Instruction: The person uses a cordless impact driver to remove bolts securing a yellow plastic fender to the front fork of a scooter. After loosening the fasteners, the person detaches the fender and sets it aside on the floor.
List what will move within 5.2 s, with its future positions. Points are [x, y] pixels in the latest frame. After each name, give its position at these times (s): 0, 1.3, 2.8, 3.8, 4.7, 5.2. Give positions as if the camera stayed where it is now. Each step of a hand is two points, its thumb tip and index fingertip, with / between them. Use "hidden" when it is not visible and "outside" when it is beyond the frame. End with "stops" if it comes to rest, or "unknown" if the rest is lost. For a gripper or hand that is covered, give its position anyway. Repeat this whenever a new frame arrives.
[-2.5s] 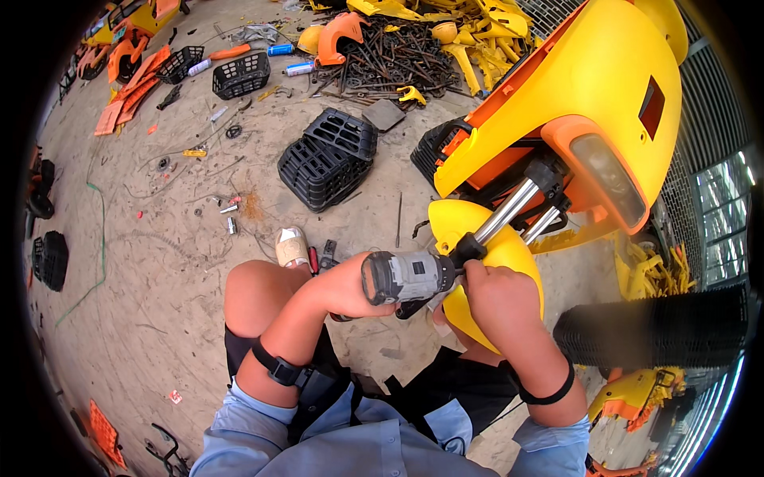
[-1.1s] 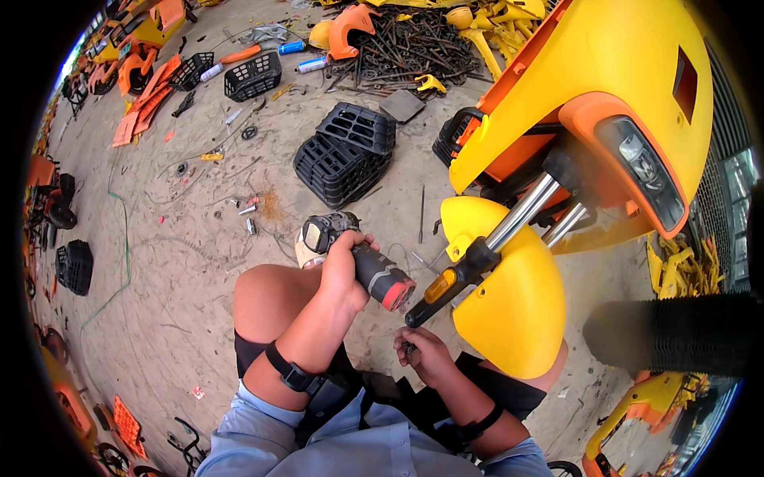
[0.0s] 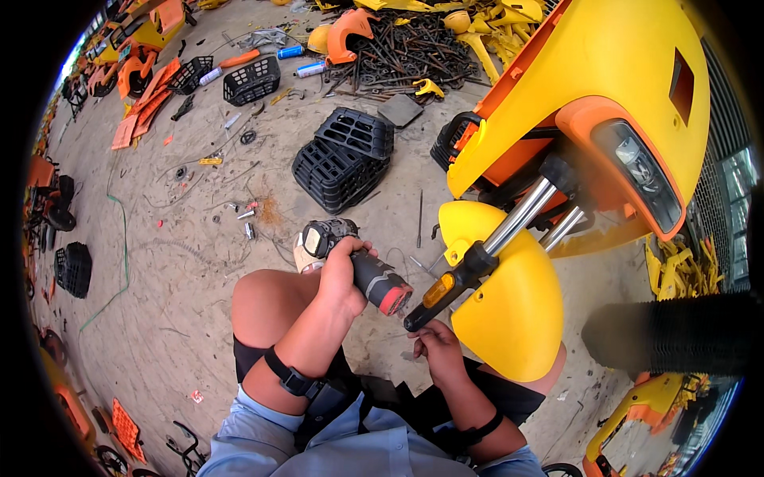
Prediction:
grey and black cordless impact driver: [355, 260] [356, 260] [417, 278] [415, 278] [408, 268] [409, 269]
left hand: [360, 240]/[365, 243] [365, 244]/[366, 244] [445, 314]/[419, 259] [443, 311]/[426, 262] [436, 298]/[417, 254] [437, 296]/[416, 254]
right hand: [421, 332]/[415, 329] [474, 322]/[444, 332] [476, 316]/[447, 335] [482, 339]/[473, 349] [495, 355]/[502, 338] [512, 339]/[525, 331]

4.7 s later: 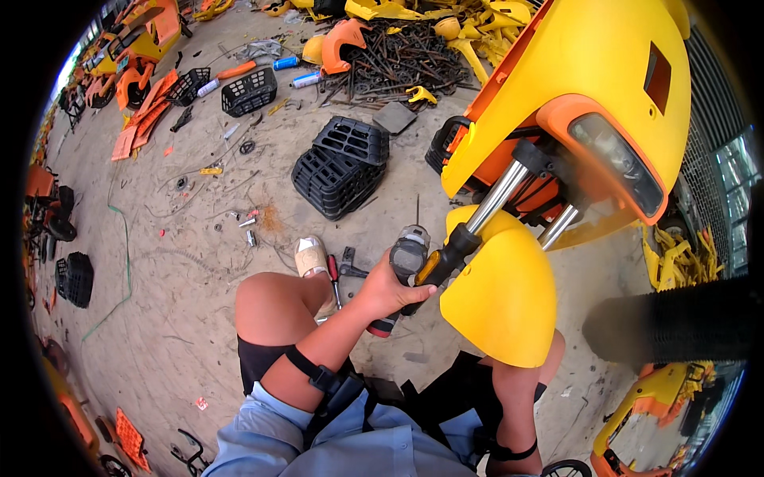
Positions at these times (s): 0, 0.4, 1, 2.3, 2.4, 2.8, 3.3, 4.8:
grey and black cordless impact driver: [406, 265] [407, 265] [406, 262] [403, 255] [406, 255] [409, 255] [409, 253] [393, 254]
yellow plastic fender: [501, 284] [502, 282] [510, 272] [529, 257] [531, 253] [545, 250] [558, 261] [523, 243]
black and chrome scooter front fork: [489, 221] [489, 220] [485, 215] [477, 207] [479, 205] [481, 204] [484, 203] [499, 167]
left hand: [434, 291]/[414, 251] [434, 290]/[413, 252] [433, 285]/[408, 249] [430, 273]/[403, 242] [431, 273]/[404, 242] [432, 273]/[404, 243] [433, 272]/[404, 243] [416, 254]/[397, 248]
right hand: [494, 345]/[499, 329] [509, 329]/[521, 322] [528, 312]/[537, 303] [542, 305]/[552, 290] [550, 301]/[554, 287] [570, 291]/[574, 277] [561, 309]/[566, 297] [557, 321]/[535, 312]

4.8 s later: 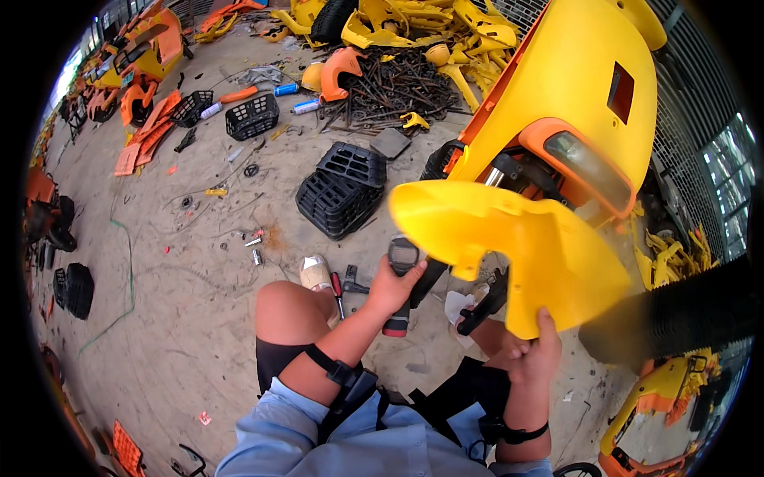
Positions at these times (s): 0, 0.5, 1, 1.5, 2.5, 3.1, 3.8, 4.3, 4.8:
grey and black cordless impact driver: [402, 265] [376, 275] [351, 256] [316, 256] [317, 260] [287, 245] [281, 242] [290, 233] [279, 235]
yellow plastic fender: [516, 244] [443, 234] [450, 259] [413, 260] [410, 258] [396, 195] [342, 188] [335, 185] [337, 182]
black and chrome scooter front fork: [492, 182] [500, 241] stops
handful of small dark bolts: hidden hidden hidden [512, 321] [386, 249] [378, 210] [334, 189] [326, 190] hidden
left hand: [423, 264]/[405, 260] [360, 229]/[377, 233] [359, 237]/[367, 230] [325, 234]/[337, 226] [323, 240]/[337, 230] [284, 223]/[288, 224] [282, 226]/[280, 226] [294, 218]/[294, 218] [282, 220]/[282, 216]
right hand: [550, 308]/[530, 303] [480, 292]/[457, 294] [468, 325]/[449, 344] [534, 322]/[511, 303] [495, 310]/[492, 297] [418, 263]/[403, 258] [350, 221]/[342, 224] [366, 208]/[361, 212] [330, 242]/[336, 232]

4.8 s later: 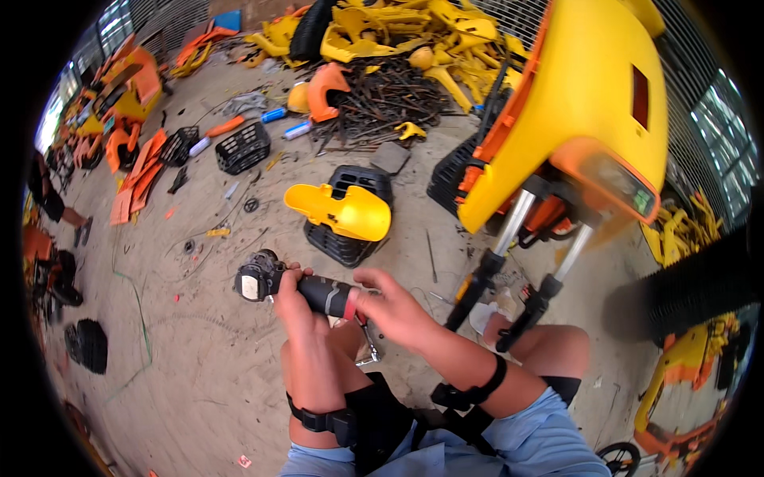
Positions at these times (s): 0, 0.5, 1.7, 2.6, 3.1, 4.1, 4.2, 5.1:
grey and black cordless impact driver: [298, 287] [450, 307] [505, 336] [499, 367] [595, 324] [562, 296] stops
left hand: [298, 271]/[298, 267] [472, 332]/[464, 304] [415, 275]/[418, 265] [422, 312]/[438, 302] [441, 256]/[443, 251] [486, 297]/[463, 256] [476, 293]/[462, 259] [473, 288]/[467, 268]
right hand: [358, 291]/[359, 275] [455, 366]/[470, 302] [489, 336]/[476, 322] [487, 353]/[490, 325] [599, 316]/[593, 293] [545, 305]/[548, 290] stops

